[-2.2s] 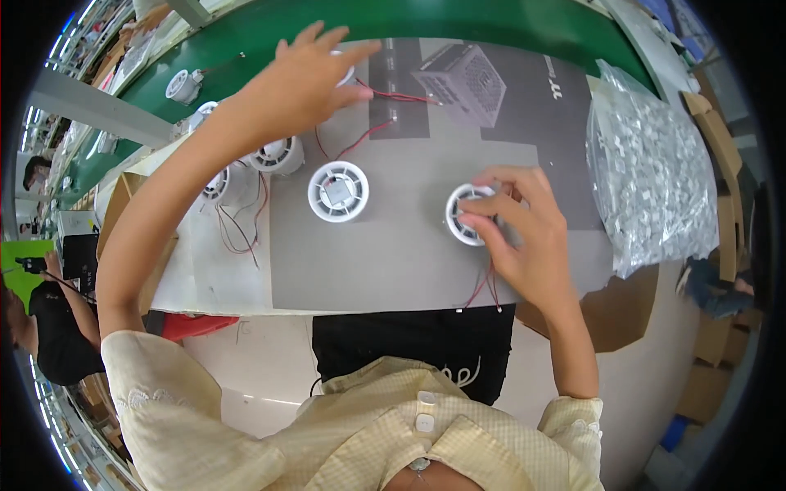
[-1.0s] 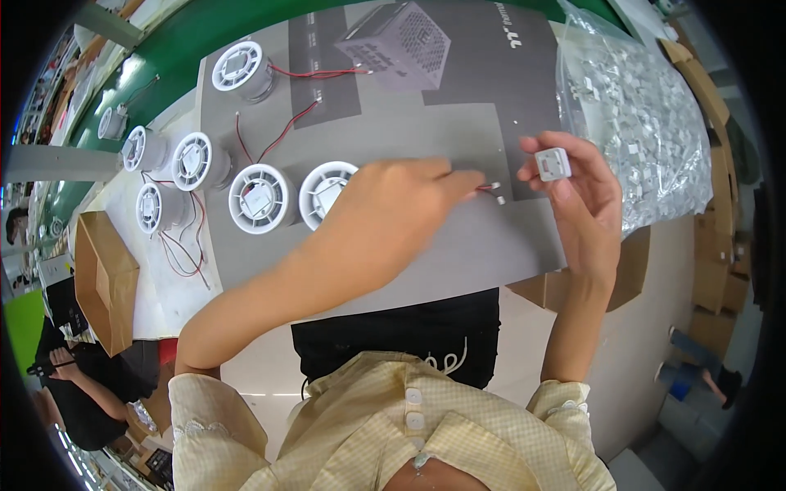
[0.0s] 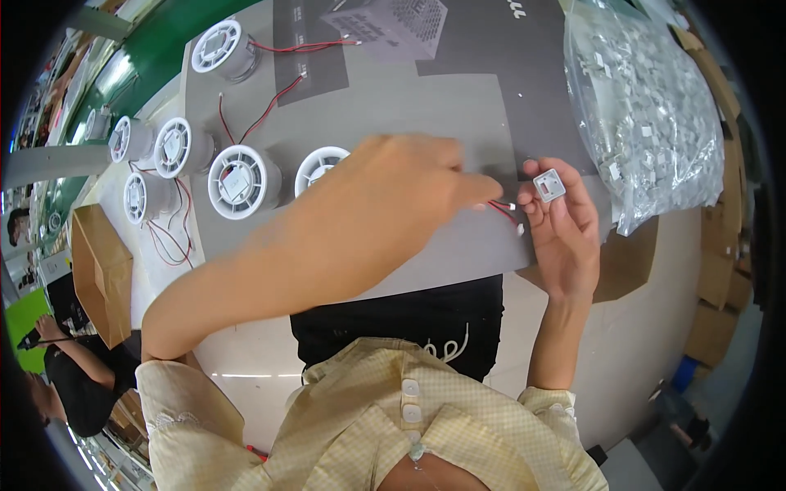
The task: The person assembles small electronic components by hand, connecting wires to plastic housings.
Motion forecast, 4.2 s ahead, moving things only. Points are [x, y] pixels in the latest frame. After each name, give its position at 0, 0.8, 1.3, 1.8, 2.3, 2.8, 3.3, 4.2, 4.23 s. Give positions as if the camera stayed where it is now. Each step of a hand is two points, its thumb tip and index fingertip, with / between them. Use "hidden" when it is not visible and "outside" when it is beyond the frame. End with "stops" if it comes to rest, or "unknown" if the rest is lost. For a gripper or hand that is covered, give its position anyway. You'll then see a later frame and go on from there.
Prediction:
white round housing with wires: [322, 176] [327, 171] [345, 175] [345, 177] [338, 167] [390, 222] [397, 223] [403, 224] [403, 226]
small white square connector: [548, 185] [547, 172] [546, 161] [558, 151] [566, 158] [582, 166] [552, 163] [449, 213] [448, 216]
left hand: [437, 205]/[471, 186] [513, 145]/[511, 141] [517, 148]/[514, 140] [523, 169]/[520, 161] [532, 163]/[525, 162] [541, 171]/[542, 180] [526, 173]/[508, 177] [392, 257]/[412, 172] [393, 256]/[416, 174]
right hand: [551, 198]/[537, 154] [539, 179]/[533, 145] [558, 166]/[548, 118] [543, 167]/[572, 123] [541, 181]/[569, 130] [552, 193]/[590, 136] [549, 176]/[558, 128] [465, 225]/[457, 192] [462, 227]/[455, 194]

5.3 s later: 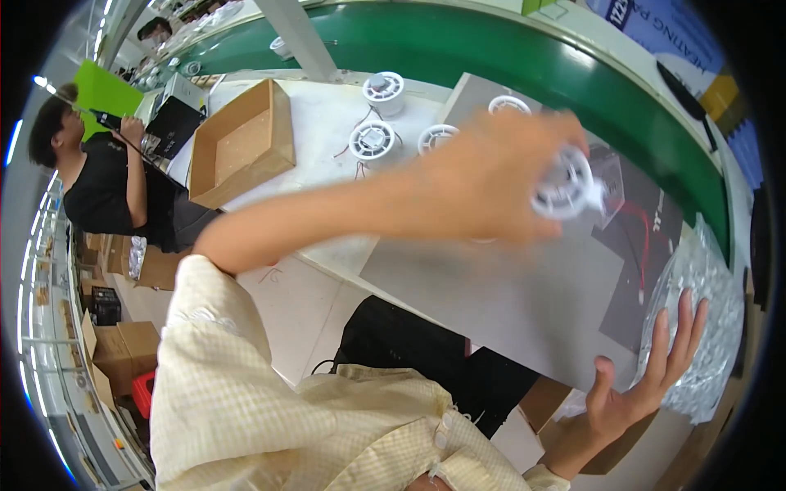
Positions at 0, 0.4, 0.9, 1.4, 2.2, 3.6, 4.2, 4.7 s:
white round housing with wires: [561, 183] [364, 34] [374, 46] stops
white round housing with wires: [510, 110] [510, 110] [510, 110] [560, 279] [528, 251] [528, 251] [528, 251] [526, 265]
small white square connector: [596, 194] [378, 36] [390, 45] hidden hidden hidden hidden hidden
small white square connector: hidden hidden hidden hidden [602, 316] [607, 315] [597, 319] [560, 303]
left hand: [546, 220]/[570, 152] [358, 52]/[373, 23] [502, 119]/[526, 84] [544, 272]/[589, 249] [563, 302]/[593, 293] [588, 309]/[587, 305] [578, 321]/[572, 315] [500, 290]/[553, 262]
right hand: [606, 347]/[660, 297] [628, 336]/[645, 304] [668, 326]/[675, 309] [678, 276]/[688, 266] [599, 328]/[609, 298] [596, 322]/[617, 300] [587, 328]/[605, 304] [563, 320]/[572, 293]

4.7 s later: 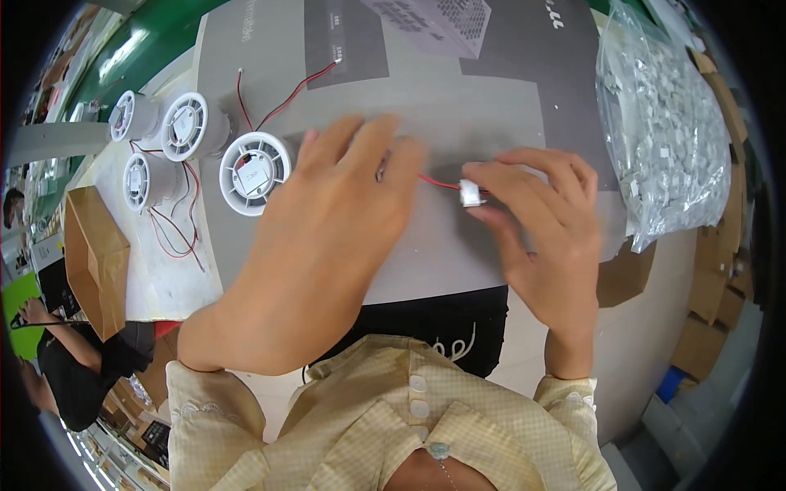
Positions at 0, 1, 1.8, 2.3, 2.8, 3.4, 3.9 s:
white round housing with wires: [388, 171] [405, 217] [410, 213] [94, 31] [113, 85] [93, 101] [93, 101]
white round housing with wires: [133, 117] [133, 117] [133, 117] [133, 117] [133, 117] [130, 112] [127, 197]
small white square connector: [469, 193] [460, 218] [464, 214] outside [133, 66] [111, 81] hidden
left hand: [371, 227]/[417, 150] [399, 260]/[437, 166] [411, 261]/[441, 165] unknown
right hand: [490, 209]/[477, 174] [468, 228]/[472, 195] [472, 228]/[472, 189] [647, 227]/[676, 165] [616, 198]/[618, 149] [651, 190]/[654, 156] [629, 142]/[631, 118]

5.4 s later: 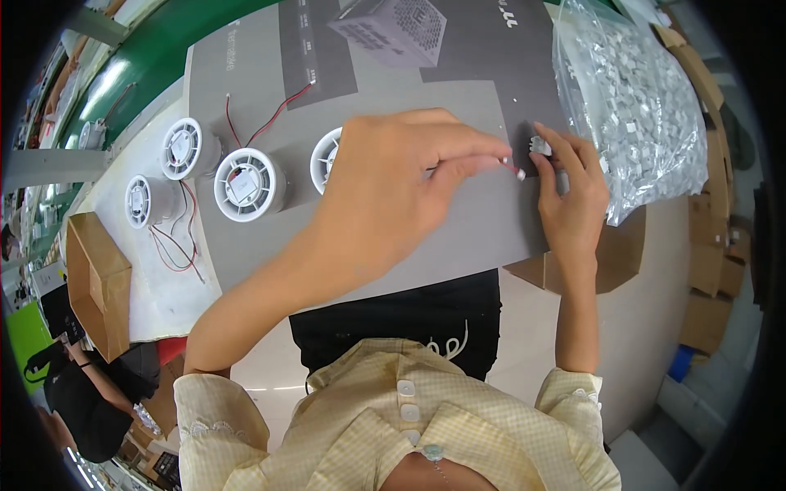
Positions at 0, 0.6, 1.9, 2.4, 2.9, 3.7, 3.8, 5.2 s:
white round housing with wires: [332, 161] [332, 161] [332, 161] [332, 161] [332, 161] [332, 161] [332, 161] [363, 243]
small white square connector: [539, 146] [529, 135] [535, 174] [525, 185] [522, 185] [456, 197] [457, 196] [401, 224]
left hand: [479, 162]/[491, 145] [463, 183]/[479, 171] [500, 182]/[499, 166] [495, 186]/[486, 168] [477, 203]/[468, 178] [383, 223]/[424, 140] [378, 229]/[415, 142] [373, 275]/[366, 196]
right hand: [543, 161]/[538, 131] [536, 149]/[534, 116] [528, 189]/[548, 147] [523, 191]/[545, 156] [516, 197]/[524, 160] [472, 210]/[466, 182] [469, 210]/[464, 182] [409, 237]/[389, 198]

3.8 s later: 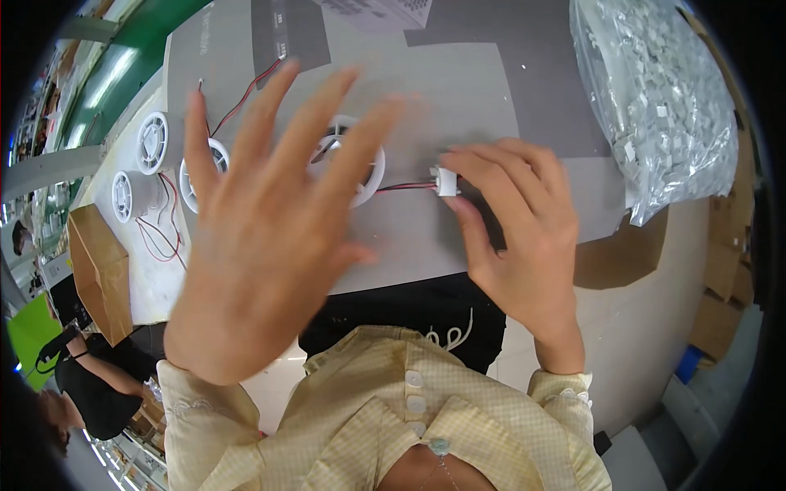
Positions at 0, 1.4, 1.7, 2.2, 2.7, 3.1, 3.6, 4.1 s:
white round housing with wires: [346, 161] [346, 227] [324, 202] [106, 42] [104, 95] [62, 149] stops
small white square connector: [446, 182] [378, 214] [367, 194] [108, 25] [89, 77] [81, 110] stops
left hand: [349, 221]/[384, 119] [349, 271]/[332, 185] [331, 274]/[309, 163] [123, 57]/[107, 53] [118, 67]/[105, 75] [242, 233]/[221, 207] [327, 265]/[315, 238] [245, 206]/[196, 147]
right hand: [463, 198]/[453, 165] [391, 228]/[362, 185] [397, 218]/[364, 154] [604, 91]/[607, 56] [624, 121]/[623, 90] [632, 137]/[627, 111] [614, 119]/[608, 100] [506, 144]/[487, 120]

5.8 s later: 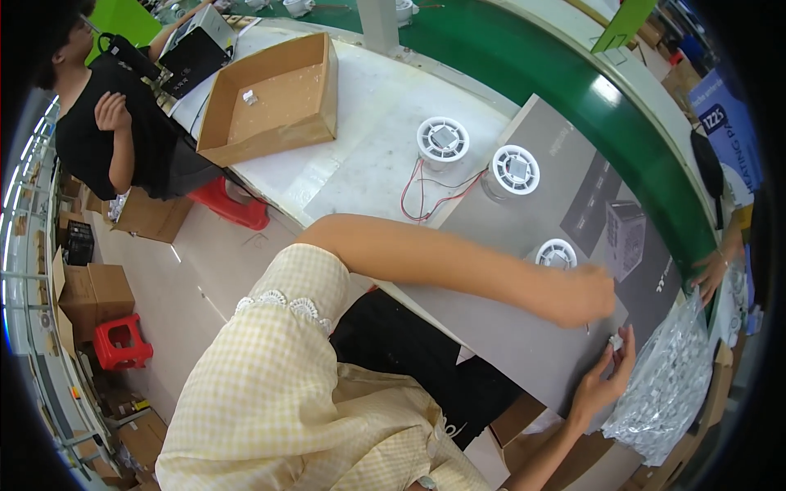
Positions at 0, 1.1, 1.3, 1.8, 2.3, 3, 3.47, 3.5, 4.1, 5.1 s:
small white square connector: [615, 341] [620, 344] [624, 346] [617, 340] [607, 344] [611, 358] [615, 352] [614, 353] [608, 349] [603, 341]
left hand: [580, 315]/[580, 307] [614, 331]/[611, 328] [610, 328]/[609, 323] [605, 335]/[609, 333] [604, 335]/[611, 315] [599, 343]/[595, 336] [595, 336]/[596, 336] [595, 339]/[595, 338] [600, 338]/[601, 334] [566, 334]/[574, 324]
right hand: [610, 347]/[627, 327] [617, 351]/[628, 328] [614, 350]/[632, 333] [607, 345]/[628, 330] [596, 351]/[614, 334] [605, 360]/[625, 345] [601, 357]/[620, 344] [601, 358]/[620, 345] [595, 354]/[617, 337] [593, 345]/[608, 326]

